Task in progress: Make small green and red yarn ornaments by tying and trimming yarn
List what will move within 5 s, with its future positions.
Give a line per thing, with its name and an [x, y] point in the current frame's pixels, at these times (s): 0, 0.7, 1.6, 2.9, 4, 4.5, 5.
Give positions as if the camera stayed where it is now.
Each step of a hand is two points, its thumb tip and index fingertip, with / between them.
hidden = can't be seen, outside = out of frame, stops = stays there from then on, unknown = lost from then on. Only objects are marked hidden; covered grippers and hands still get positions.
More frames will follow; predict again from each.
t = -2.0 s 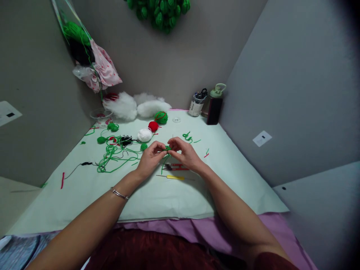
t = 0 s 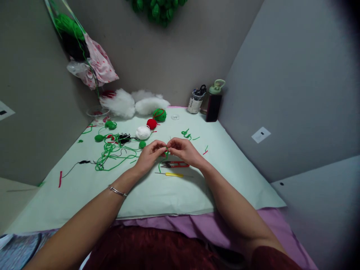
left hand: [168, 148]/[166, 146] [167, 150]/[167, 148] [168, 153]/[168, 151] [166, 151]/[162, 151] [168, 150]/[166, 152] [169, 151]/[165, 154] [169, 154]/[168, 156]
right hand: [169, 150]/[168, 150] [175, 144]/[171, 146] [173, 147]/[170, 150] [168, 144]/[166, 147] [171, 151]/[169, 151] stops

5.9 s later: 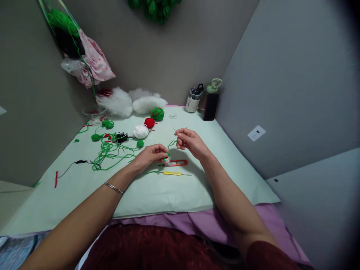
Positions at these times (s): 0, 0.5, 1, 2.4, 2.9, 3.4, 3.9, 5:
metal yarn needle: [175, 133] [170, 147] [173, 151] hidden [170, 137] [179, 134] [172, 147] [168, 147]
right hand: [177, 133]/[176, 135] [173, 148]/[171, 149] [175, 150]/[174, 152] [167, 150]/[164, 152] [169, 141]/[169, 144] [181, 134]/[181, 135] [174, 148]/[173, 150] [171, 149]/[168, 148]

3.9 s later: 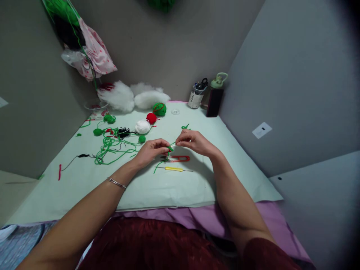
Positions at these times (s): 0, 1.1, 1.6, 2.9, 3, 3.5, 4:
right hand: [177, 144]/[176, 146] [173, 145]/[171, 144] [167, 148]/[165, 149] [175, 141]/[174, 143] stops

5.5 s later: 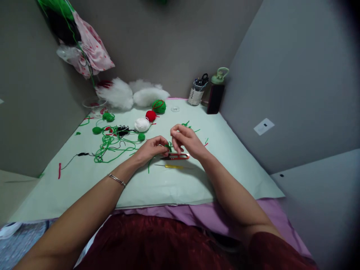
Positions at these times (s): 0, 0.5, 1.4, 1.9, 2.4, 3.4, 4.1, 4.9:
metal yarn needle: [172, 136] [182, 129] [174, 142] [174, 143] [173, 144] [168, 141] [188, 120] [173, 140]
right hand: [173, 130]/[174, 135] [182, 127]/[181, 128] [176, 141]/[174, 143] [176, 141]/[174, 144] [175, 142]/[174, 145] [171, 143]/[166, 142] [189, 118]/[189, 122] [174, 140]/[173, 141]

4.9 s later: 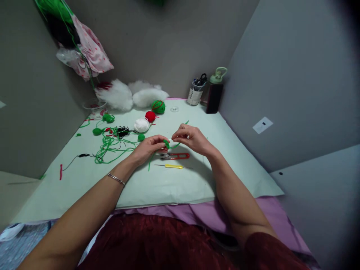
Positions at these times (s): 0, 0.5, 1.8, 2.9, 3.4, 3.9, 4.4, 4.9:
left hand: [168, 144]/[168, 142] [168, 145]/[168, 143] [168, 146]/[170, 147] [168, 149]/[169, 150] [168, 149]/[167, 149] [167, 143]/[165, 142] [166, 141]/[160, 143] [167, 142]/[161, 143]
right hand: [173, 140]/[172, 141] [173, 141]/[173, 143] [174, 142]/[173, 144] [167, 146]/[166, 148] [174, 130]/[173, 134] [166, 141]/[170, 141] [164, 145]/[166, 146] [166, 143]/[166, 145]

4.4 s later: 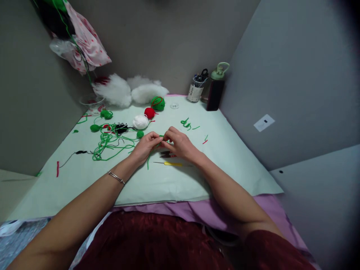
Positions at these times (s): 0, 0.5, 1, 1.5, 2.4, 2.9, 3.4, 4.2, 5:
small green and red yarn ornament: [162, 138] [163, 138] [164, 139] [165, 138] [167, 144] [167, 143] [167, 143] [164, 139] [164, 140]
metal yarn needle: hidden hidden hidden [168, 138] [170, 133] [191, 112] [199, 108] [170, 136] [170, 137]
left hand: [166, 138]/[160, 140] [166, 139]/[160, 140] [165, 139]/[162, 139] [164, 137]/[162, 137] [168, 144]/[167, 142] [169, 142]/[168, 142] [167, 142]/[167, 140] [166, 137]/[166, 137] [165, 137]/[166, 137]
right hand: [163, 142]/[165, 143] [166, 140]/[166, 142] [171, 139]/[169, 143] [171, 140]/[170, 143] [171, 134]/[171, 130] [192, 110]/[189, 111] [199, 106]/[192, 106] [171, 136]/[172, 137] [171, 137]/[172, 139]

